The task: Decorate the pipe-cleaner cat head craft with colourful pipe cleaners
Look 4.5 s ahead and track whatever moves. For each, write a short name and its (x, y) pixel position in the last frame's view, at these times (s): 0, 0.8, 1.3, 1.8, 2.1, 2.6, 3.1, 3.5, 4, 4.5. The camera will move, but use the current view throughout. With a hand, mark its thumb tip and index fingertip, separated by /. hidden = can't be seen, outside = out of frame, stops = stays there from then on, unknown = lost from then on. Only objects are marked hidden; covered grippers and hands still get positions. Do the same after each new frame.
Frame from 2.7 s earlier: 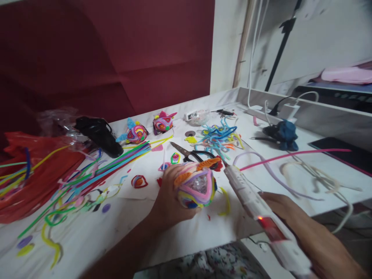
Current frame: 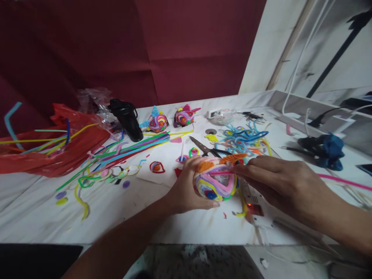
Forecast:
long hot-pink pipe cleaner: (321, 176) (314, 173) (316, 186) (316, 191) (314, 193) (314, 194) (313, 194) (315, 193) (321, 191) (333, 192)
left hand: (219, 208)/(208, 160) (212, 187)/(209, 161) (207, 182)/(208, 160) (206, 181)/(207, 160) (207, 180)/(209, 162) (207, 177)/(208, 166) (212, 176)/(206, 171) (214, 173)/(208, 167) (213, 173)/(207, 167) (212, 173)/(205, 166)
right hand: (249, 179)/(230, 174) (245, 183)/(232, 178) (237, 178)/(231, 179) (237, 183)/(225, 183) (237, 185)/(224, 185) (237, 185)/(225, 185) (235, 184)/(222, 184) (236, 182)/(224, 183) (240, 181)/(232, 180) (249, 180)/(246, 186)

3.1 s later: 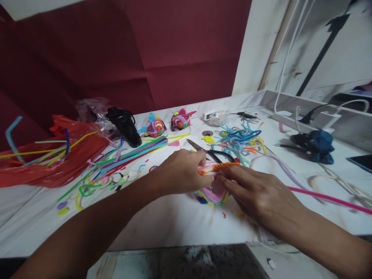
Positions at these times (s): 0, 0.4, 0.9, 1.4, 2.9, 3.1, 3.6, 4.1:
long hot-pink pipe cleaner: (295, 189) (297, 188) (303, 186) (314, 187) (281, 180) (231, 176) (224, 174) (221, 173)
left hand: (209, 178)/(202, 173) (211, 174)/(204, 169) (210, 174)/(203, 169) (209, 175)/(201, 168) (207, 172)/(198, 167) (206, 172)/(200, 168) (205, 170)/(203, 170) (208, 170)/(209, 174)
right hand: (229, 184)/(219, 184) (230, 182)/(221, 183) (234, 181)/(227, 180) (243, 179)/(241, 185) (265, 181)/(254, 169) (248, 186)/(237, 188) (241, 183)/(227, 179) (239, 181)/(228, 181)

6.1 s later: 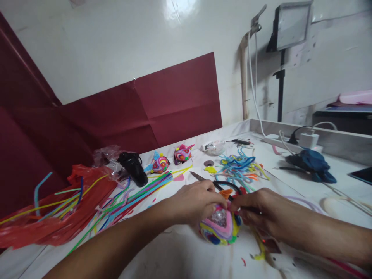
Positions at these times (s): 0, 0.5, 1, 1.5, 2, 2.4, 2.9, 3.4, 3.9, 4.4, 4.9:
long hot-pink pipe cleaner: (343, 266) (300, 254) outside outside (270, 276) (261, 272) (248, 275) (247, 277) (231, 271) outside outside
right hand: (239, 215)/(239, 229) (242, 218)/(237, 231) (256, 230)/(239, 225) (256, 234)/(235, 218) (254, 229)/(232, 210) (247, 232)/(230, 217) (240, 235)/(225, 221) (239, 237)/(226, 222) (241, 238)/(225, 224) (239, 232)/(230, 229) (244, 232)/(231, 226)

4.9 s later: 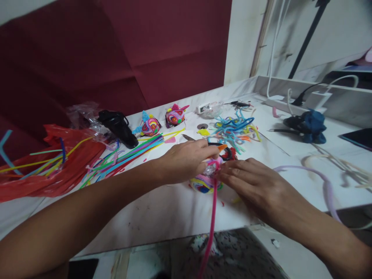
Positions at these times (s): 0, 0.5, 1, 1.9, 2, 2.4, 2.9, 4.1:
colourful pipe-cleaner cat head: (207, 173) (209, 171) (209, 170) (206, 167) (206, 167) (208, 167) (209, 169) (194, 166)
long hot-pink pipe cleaner: (213, 222) (206, 224) (205, 220) (202, 215) (202, 215) (211, 219) (211, 218) (192, 210)
left hand: (203, 162)/(214, 162) (216, 177)/(211, 165) (213, 178)/(211, 162) (207, 179)/(209, 159) (208, 176)/(206, 158) (210, 174)/(205, 157) (197, 175)/(210, 161) (185, 161)/(189, 148)
right hand: (229, 185)/(216, 181) (232, 186)/(215, 181) (225, 180)/(217, 178) (222, 169)/(220, 172) (220, 170)/(219, 171) (221, 171)/(220, 172) (220, 170)/(220, 173) (209, 165)/(206, 166)

